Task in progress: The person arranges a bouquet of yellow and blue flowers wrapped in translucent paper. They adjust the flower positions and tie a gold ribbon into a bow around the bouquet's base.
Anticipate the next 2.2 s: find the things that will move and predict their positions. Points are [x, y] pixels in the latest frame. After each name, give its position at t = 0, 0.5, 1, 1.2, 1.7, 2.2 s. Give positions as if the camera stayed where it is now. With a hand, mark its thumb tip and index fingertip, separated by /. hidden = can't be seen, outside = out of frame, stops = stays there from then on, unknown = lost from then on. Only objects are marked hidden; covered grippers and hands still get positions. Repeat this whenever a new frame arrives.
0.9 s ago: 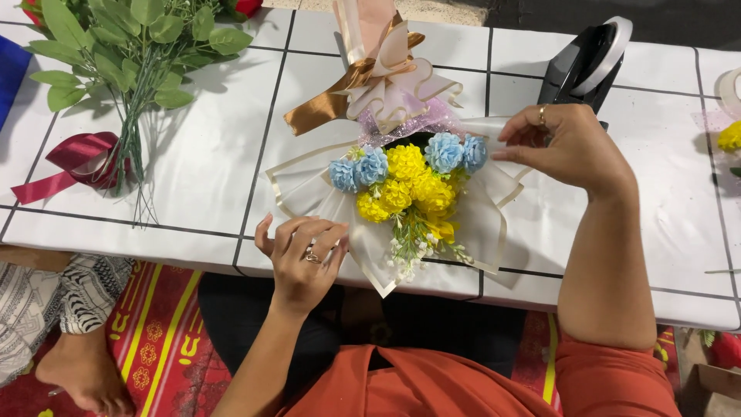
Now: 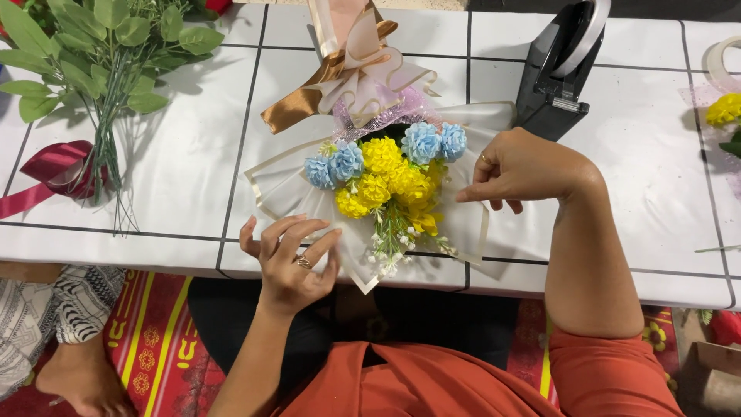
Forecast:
wrapped bouquet of yellow and blue flowers: [382, 133] [382, 133] [369, 132] [369, 122] [363, 122] [366, 93]
left hand: [336, 240]/[340, 235] [266, 59]/[263, 45] [301, 51]/[388, 21] [316, 55]/[368, 27] [271, 129]/[279, 68] [336, 199]/[276, 164]
right hand: [462, 202]/[480, 203] [456, 210]/[496, 210] [451, 216]/[500, 216] [454, 214]/[500, 212] [495, 105]/[517, 90] [501, 95]/[508, 87]

